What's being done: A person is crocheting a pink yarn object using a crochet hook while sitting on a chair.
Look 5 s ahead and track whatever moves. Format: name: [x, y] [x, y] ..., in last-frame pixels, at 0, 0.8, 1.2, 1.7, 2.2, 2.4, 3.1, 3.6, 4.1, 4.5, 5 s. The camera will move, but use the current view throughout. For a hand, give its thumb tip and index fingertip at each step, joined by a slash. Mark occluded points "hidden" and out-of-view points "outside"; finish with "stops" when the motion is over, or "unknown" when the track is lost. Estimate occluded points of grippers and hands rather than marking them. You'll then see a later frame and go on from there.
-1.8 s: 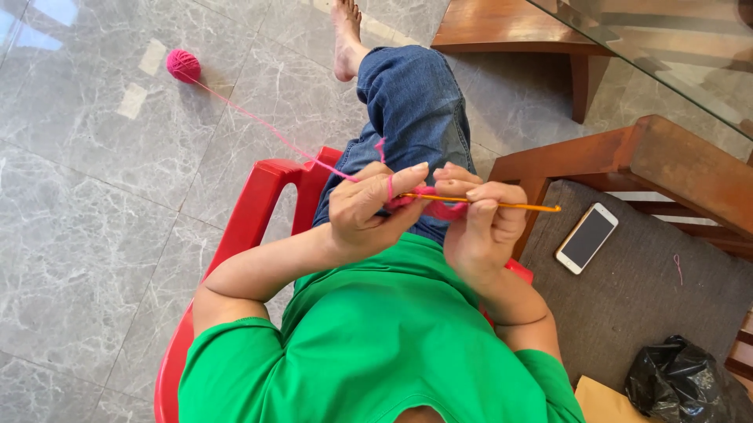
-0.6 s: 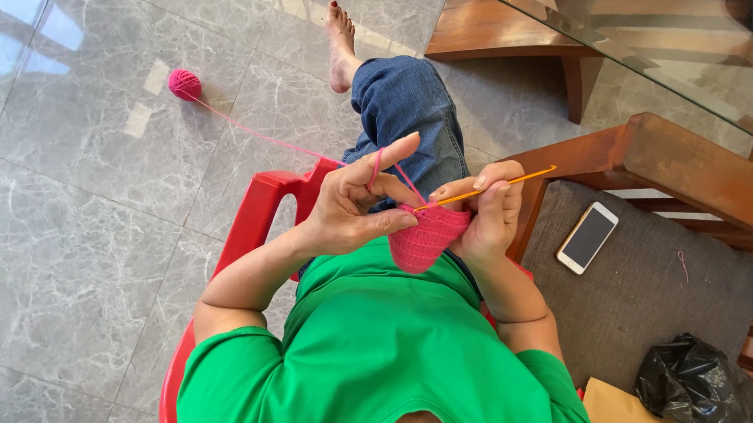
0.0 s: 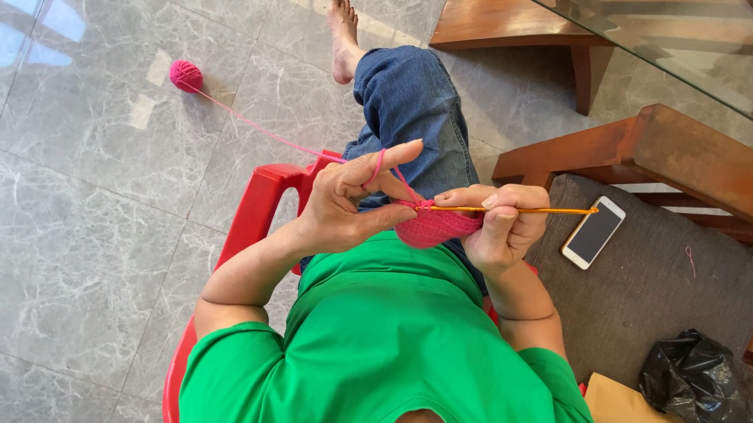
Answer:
orange crochet hook: [506, 209] [441, 242] [463, 240] [503, 210] [470, 226] [459, 238] [479, 221] [502, 213] [473, 209] [438, 232] [474, 233]
pink crocheted piece: [433, 226] [428, 198] [408, 229] [431, 242] [418, 206] [409, 221] [405, 224] [398, 230] [434, 248] [421, 240] [415, 240]
left hand: [418, 217]/[418, 144] [418, 196]/[400, 129] [411, 218]/[412, 138] [411, 216]/[418, 175] [426, 213]/[416, 141] [426, 218]/[420, 140] [409, 217]/[397, 123] [414, 217]/[426, 183] [422, 225]/[416, 158] [417, 210]/[397, 151] [408, 207]/[398, 143]
right hand: [511, 213]/[490, 209] [424, 242]/[431, 235] [456, 260]/[453, 234] [513, 214]/[493, 209] [464, 242]/[451, 221] [444, 255]/[443, 231] [482, 239]/[462, 215] [503, 214]/[485, 210] [494, 218]/[471, 207] [421, 235]/[428, 231] [472, 247]/[462, 228]

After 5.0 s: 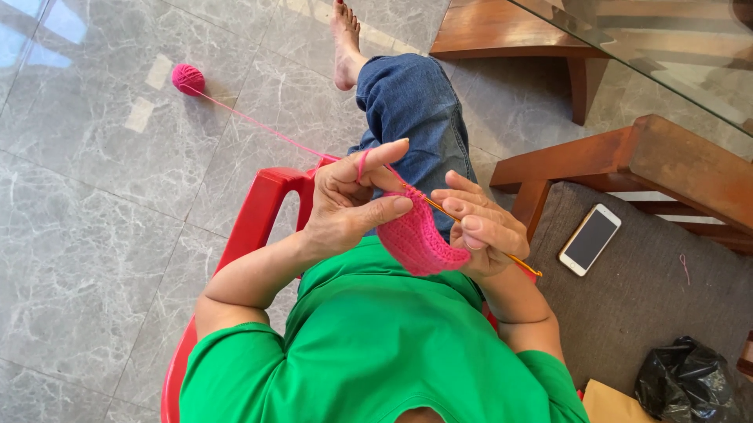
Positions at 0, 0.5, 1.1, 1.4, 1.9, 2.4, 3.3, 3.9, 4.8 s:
orange crochet hook: [475, 231] [501, 237] [461, 199] [476, 186] [451, 230] [487, 188] [485, 248] [448, 231] [480, 213]
pink crocheted piece: [418, 239] [374, 257] [418, 214] [423, 227] [424, 204] [421, 228] [446, 201] [399, 224] [421, 228]
left hand: [410, 206]/[402, 143] [403, 222]/[425, 187] [433, 209]/[424, 172] [426, 216]/[427, 153] [422, 202]/[410, 137] [422, 222]/[424, 146] [423, 206]/[427, 172] [415, 211]/[416, 146] [423, 215]/[418, 123]
right hand: [474, 246]/[464, 228] [497, 246]/[481, 233] [475, 198]/[458, 198] [490, 179]/[473, 184] [439, 232]/[444, 224] [508, 185]/[491, 185] [467, 255]/[463, 243] [441, 246]/[442, 228] [488, 221]/[472, 212]

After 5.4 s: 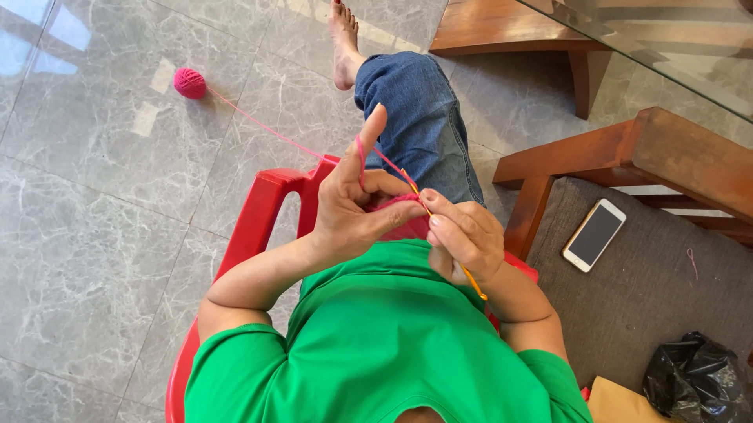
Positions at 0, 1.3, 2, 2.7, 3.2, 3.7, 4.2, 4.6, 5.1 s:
orange crochet hook: [444, 235] [501, 204] [442, 229] [490, 235] [484, 256] [489, 267] [481, 266] [479, 272] [502, 265]
pink crocheted piece: [402, 219] [392, 234] [395, 240] [397, 223] [407, 245] [393, 258] [416, 244] [403, 243] [374, 260]
left hand: [422, 214]/[378, 115] [413, 213]/[427, 182] [417, 204]/[384, 132] [408, 210]/[407, 153] [417, 216]/[394, 129] [411, 217]/[417, 161] [420, 223]/[386, 128] [411, 219]/[403, 152] [412, 242]/[438, 185]
right hand: [427, 233]/[430, 225] [507, 208]/[487, 203] [429, 234]/[433, 226] [495, 249]/[480, 231] [488, 279]/[475, 252] [486, 286]/[477, 260] [481, 287]/[459, 249] [478, 298]/[461, 264] [490, 277]/[479, 258]

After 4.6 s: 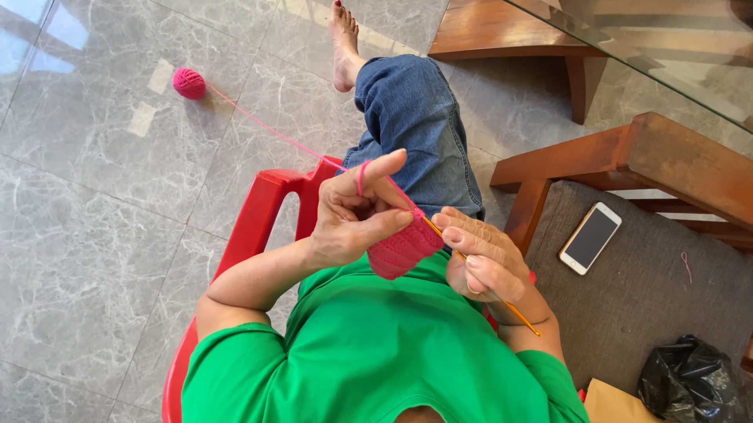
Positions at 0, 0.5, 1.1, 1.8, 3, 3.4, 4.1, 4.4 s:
orange crochet hook: [479, 274] [501, 267] [512, 233] [497, 211] [484, 195] [498, 199] [479, 201] [495, 195]
pink crocheted piece: [404, 244] [375, 261] [388, 246] [395, 256] [438, 256] [440, 243] [417, 232] [413, 221]
left hand: [411, 221]/[404, 154] [412, 243]/[439, 187] [419, 223]/[427, 195] [424, 227]/[429, 183] [400, 197]/[394, 113] [421, 263]/[431, 145] [424, 226]/[423, 160] [424, 222]/[432, 180]
right hand: [477, 299]/[461, 266] [489, 278]/[479, 260] [512, 236]/[494, 224] [508, 216]/[484, 211] [491, 192]/[475, 198] [512, 195]/[492, 194] [502, 210]/[478, 204] [521, 193]/[496, 192]

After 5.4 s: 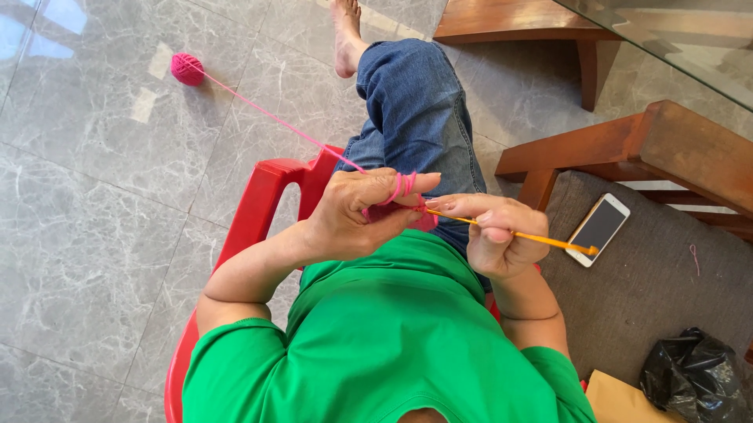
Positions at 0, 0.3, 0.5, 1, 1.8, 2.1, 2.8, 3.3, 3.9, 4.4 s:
orange crochet hook: [507, 230] [473, 254] [509, 228] [485, 208] [492, 186] [500, 194] [497, 239] [464, 242] [475, 218] [489, 180]
pink crocheted piece: [408, 216] [414, 214] [426, 220] [422, 230] [414, 229] [415, 228] [420, 214] [423, 211] [421, 226] [419, 234]
left hand: [426, 210]/[439, 178] [422, 199]/[422, 166] [428, 210]/[427, 174] [424, 220]/[425, 184] [422, 214]/[426, 196] [421, 216]/[425, 198] [417, 194]/[427, 192] [421, 191]/[429, 185] [425, 208]/[422, 176] [425, 214]/[428, 186]
right hand: [504, 240]/[485, 221] [463, 271]/[466, 245] [512, 240]/[492, 220] [493, 215]/[476, 207] [502, 183]/[496, 181] [506, 191]/[506, 192] [479, 229]/[485, 229] [436, 226]/[449, 229] [454, 225]/[455, 213] [501, 179]/[488, 178]

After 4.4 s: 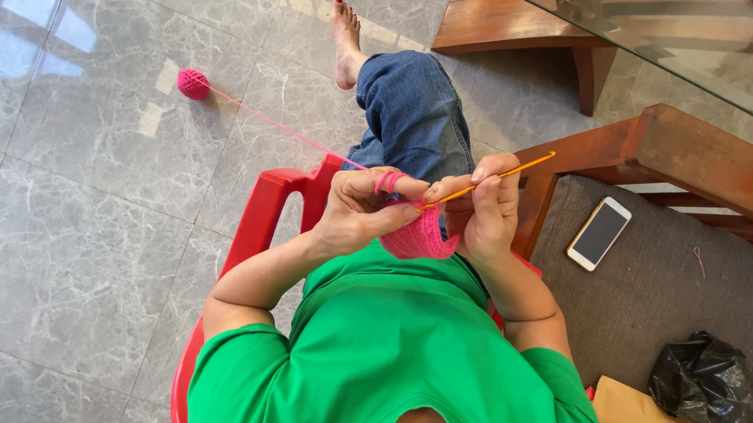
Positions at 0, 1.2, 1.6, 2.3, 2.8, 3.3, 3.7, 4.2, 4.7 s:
orange crochet hook: [486, 181] [505, 214] [493, 238] [500, 232] [504, 220] [443, 235] [440, 225] [487, 247] [486, 187]
pink crocheted piece: [418, 235] [414, 228] [423, 213] [428, 213] [420, 221] [410, 211] [403, 221] [405, 219] [416, 241]
left hand: [423, 215]/[425, 188] [413, 209]/[415, 193] [417, 199]/[421, 187] [422, 202]/[421, 195] [425, 208]/[419, 185] [424, 195]/[409, 155] [423, 202]/[412, 150] [415, 199]/[415, 177] [419, 208]/[412, 197]
right hand: [497, 180]/[485, 179] [492, 217]/[487, 210] [463, 232]/[465, 221] [473, 229]/[471, 216] [485, 223]/[478, 209] [425, 224]/[433, 221] [422, 223]/[427, 223] [468, 256]/[473, 236] [492, 187]/[482, 187]

